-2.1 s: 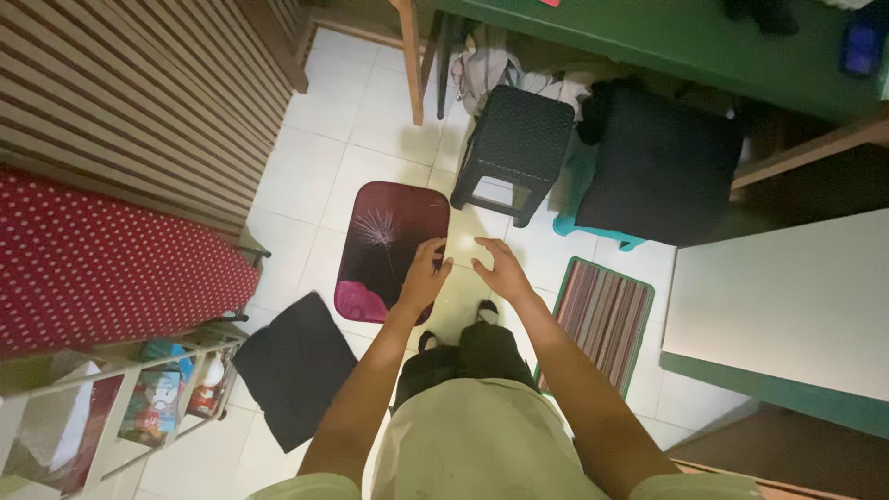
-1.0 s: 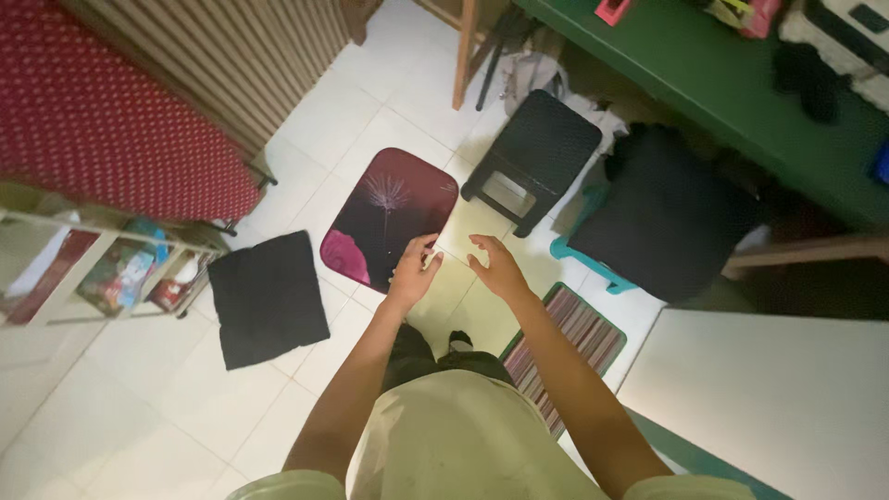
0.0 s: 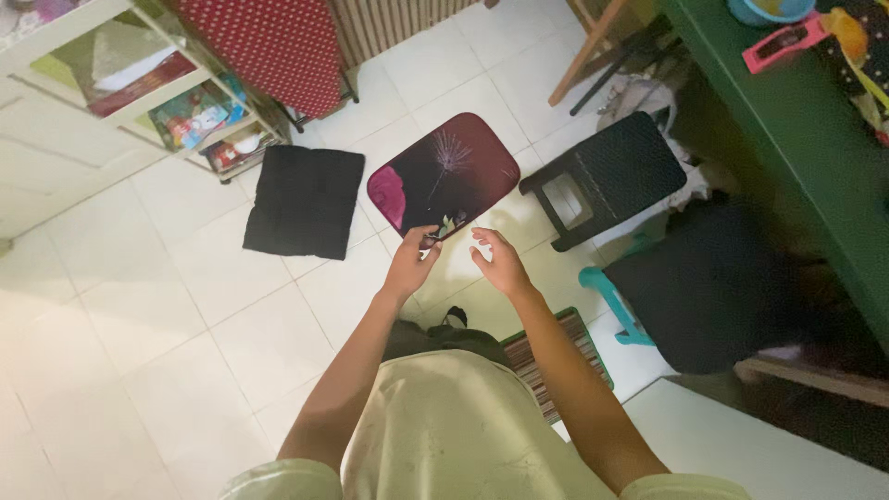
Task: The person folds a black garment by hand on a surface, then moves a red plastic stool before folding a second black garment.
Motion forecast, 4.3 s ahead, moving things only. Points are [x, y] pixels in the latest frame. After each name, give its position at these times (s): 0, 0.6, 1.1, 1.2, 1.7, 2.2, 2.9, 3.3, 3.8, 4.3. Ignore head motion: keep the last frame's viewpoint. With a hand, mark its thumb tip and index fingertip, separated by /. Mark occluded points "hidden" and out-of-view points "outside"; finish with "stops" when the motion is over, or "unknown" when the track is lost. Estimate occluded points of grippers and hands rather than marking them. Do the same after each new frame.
left hand: [440, 246]/[435, 229] [421, 235]/[414, 219] [407, 235]/[398, 222] [404, 236]/[395, 224] [390, 241]/[380, 229] [389, 246]/[380, 234] [377, 250]/[368, 240] [371, 255]/[361, 245] [363, 256]/[354, 245] [354, 249]/[345, 238]
right hand: [471, 251]/[474, 231] [456, 233]/[454, 213] [444, 230]/[440, 213] [442, 232]/[438, 214] [429, 232]/[424, 214] [428, 234]/[422, 218] [422, 231]/[416, 216] [421, 238]/[414, 223] [414, 238]/[408, 224] [407, 236]/[402, 222]

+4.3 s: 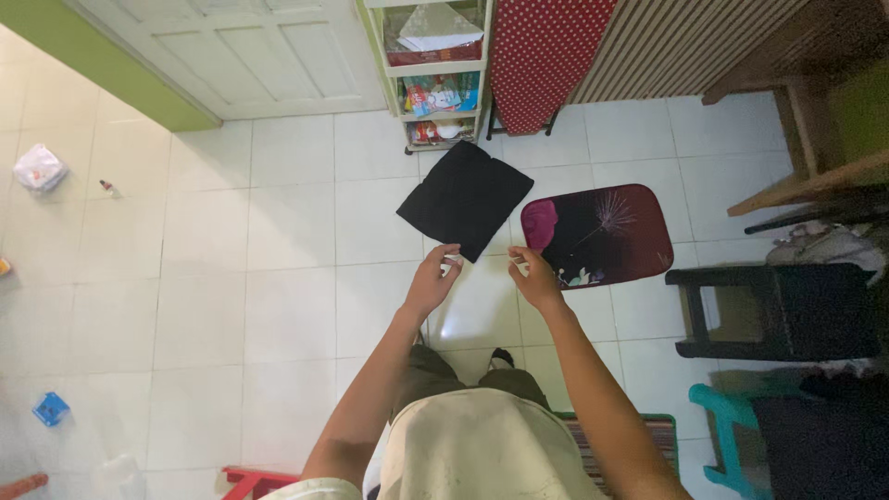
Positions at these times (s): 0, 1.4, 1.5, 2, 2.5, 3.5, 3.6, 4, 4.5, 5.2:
black square cushion: [465, 199] [465, 199] [465, 199] [465, 199] [427, 192] [433, 198] [434, 196] [434, 213] [451, 245] [519, 288]
left hand: [461, 263]/[457, 247] [410, 231]/[409, 227] [408, 230]/[407, 225] [404, 233]/[407, 235] [395, 233]/[399, 241] [397, 229]/[401, 231] [400, 227]/[401, 231] [403, 230]/[392, 227] [414, 234]/[409, 224] [481, 275]/[468, 268]
right hand: [510, 266]/[511, 250] [443, 232]/[447, 222] [439, 231]/[442, 221] [439, 238]/[443, 230] [434, 251]/[442, 233] [458, 246]/[466, 244] [463, 241]/[474, 241] [470, 235]/[477, 226] [497, 241]/[502, 233] [571, 298]/[588, 286]

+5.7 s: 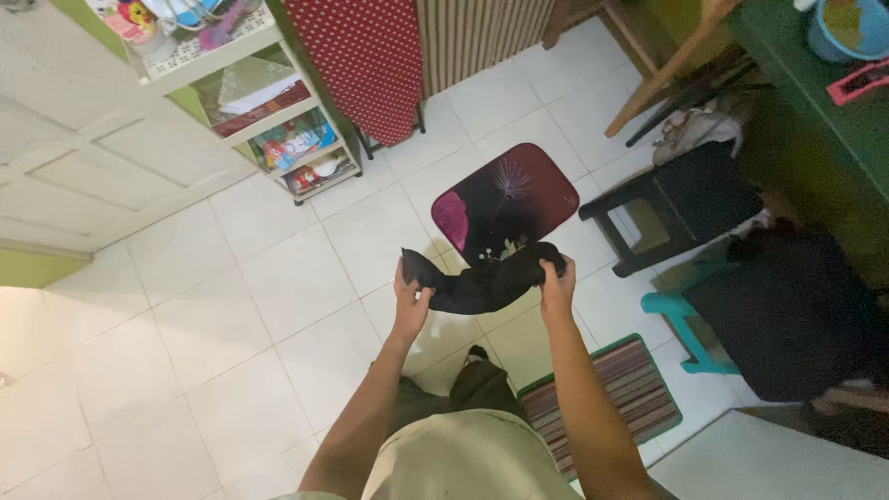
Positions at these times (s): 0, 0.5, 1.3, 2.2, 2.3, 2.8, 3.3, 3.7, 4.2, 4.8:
black square cushion: [482, 285] [500, 291] [508, 261] [575, 264] [576, 263] [607, 218] [599, 227] [617, 231] [641, 229] [621, 252]
left hand: [431, 290]/[429, 287] [435, 264]/[435, 259] [440, 232]/[422, 241] [498, 202]/[504, 202] [496, 192]/[508, 198] [584, 229]/[592, 222] [590, 200]/[599, 206] [595, 193]/[610, 189] [600, 188]/[622, 178] [593, 216]/[623, 195]
right hand: [543, 262]/[552, 256] [573, 259]/[569, 258] [582, 289]/[613, 250] [683, 289]/[688, 272] [690, 287]/[697, 274] [610, 244]/[644, 222] [599, 237]/[640, 213] [628, 249]/[639, 237] [638, 255]/[644, 246] [671, 273]/[688, 259]

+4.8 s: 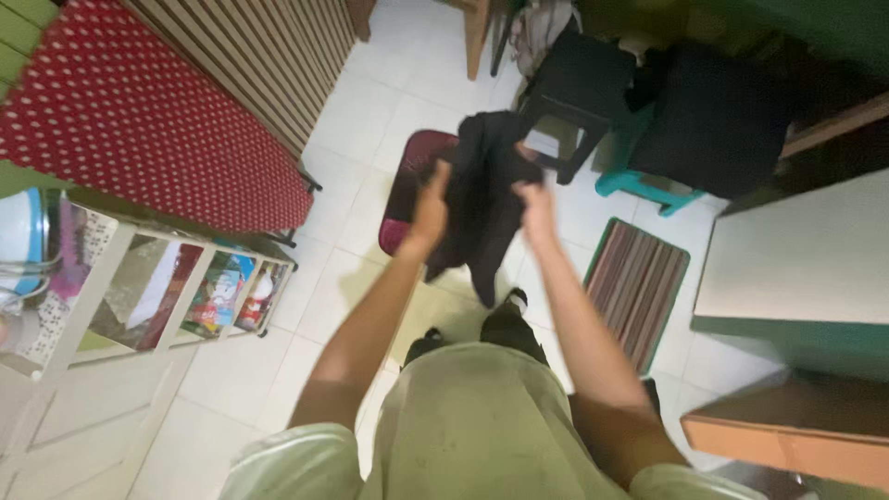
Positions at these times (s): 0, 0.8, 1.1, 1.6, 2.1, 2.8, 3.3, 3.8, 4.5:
black square cushion: [482, 197] [521, 219] [537, 219] [518, 222] [542, 257] [605, 237] [607, 230] [581, 191] [559, 155]
left hand: [438, 190]/[443, 154] [456, 165]/[447, 172] [481, 177]/[481, 186] [529, 213]/[527, 198] [554, 213]/[557, 187] [504, 243]/[499, 203] [470, 210]/[467, 194] [464, 154]/[472, 142] [532, 162]/[525, 139]
right hand: [527, 182]/[530, 159] [594, 228]/[606, 197] [631, 222]/[653, 194] [510, 237]/[513, 183] [531, 234]/[536, 208] [667, 211]/[683, 203] [764, 206]/[772, 187] [694, 191]/[701, 208] [563, 180]/[590, 181]

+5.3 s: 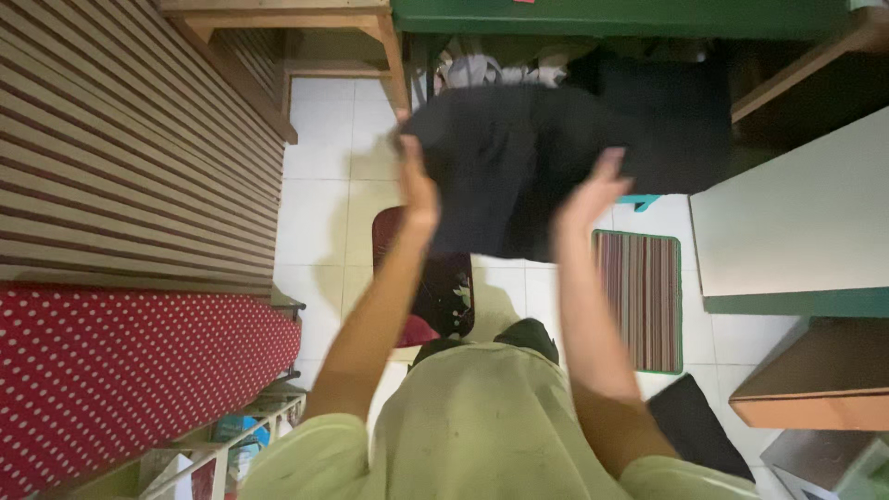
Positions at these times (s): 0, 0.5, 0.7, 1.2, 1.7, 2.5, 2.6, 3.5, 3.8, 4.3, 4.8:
black square cushion: [511, 169] [531, 178] [515, 194] [518, 203] [520, 197] [522, 208] [523, 209] [517, 209] stops
left hand: [407, 142]/[408, 126] [447, 148]/[456, 135] [488, 175]/[489, 153] [417, 162]/[411, 168] [394, 158]/[396, 154] [434, 185]/[407, 161] [436, 194]/[410, 160] [432, 189]/[417, 166] [431, 192]/[418, 170] [424, 186]/[416, 170] [422, 184]/[416, 171]
right hand: [591, 152]/[606, 165] [634, 176]/[655, 195] [538, 185]/[552, 179] [616, 189]/[644, 195] [635, 192]/[631, 181] [628, 195]/[630, 182] [630, 196]/[632, 189] [612, 219]/[640, 204] [610, 222]/[627, 206] [613, 222]/[631, 207] [614, 227]/[632, 211]

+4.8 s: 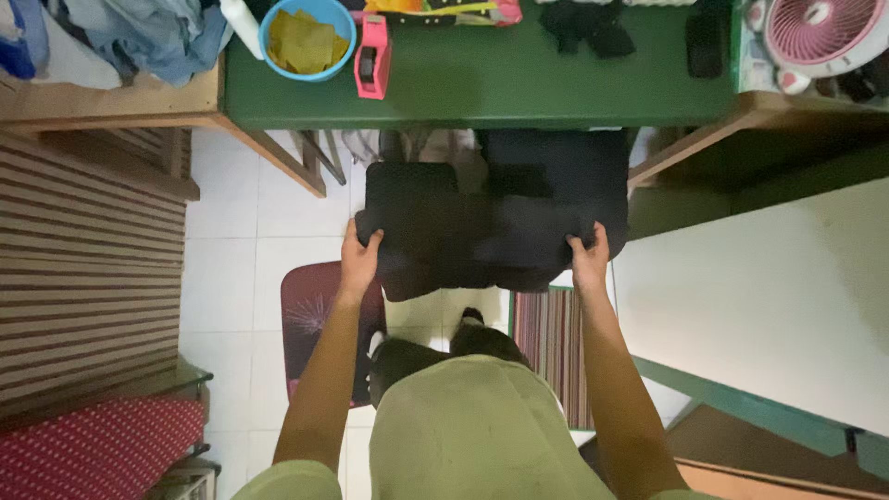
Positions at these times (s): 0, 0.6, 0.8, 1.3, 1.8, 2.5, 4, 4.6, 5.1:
black square cushion: [475, 242] [485, 245] [489, 249] [488, 246] [486, 241] [481, 229] [450, 157] stops
left hand: [379, 230]/[370, 218] [388, 234]/[375, 220] [390, 235]/[370, 221] [387, 222]/[379, 218] [410, 242]/[404, 221] [401, 234]/[401, 216] [412, 213]/[404, 198] [413, 206]/[393, 201] [413, 211]/[391, 204]
right hand: [571, 238]/[584, 219] [578, 242]/[590, 223] [582, 244]/[591, 226] [591, 232]/[597, 219] [569, 240]/[574, 214] [566, 222]/[565, 197] [506, 195]/[513, 166] [523, 177]/[518, 155] [524, 177]/[519, 159]

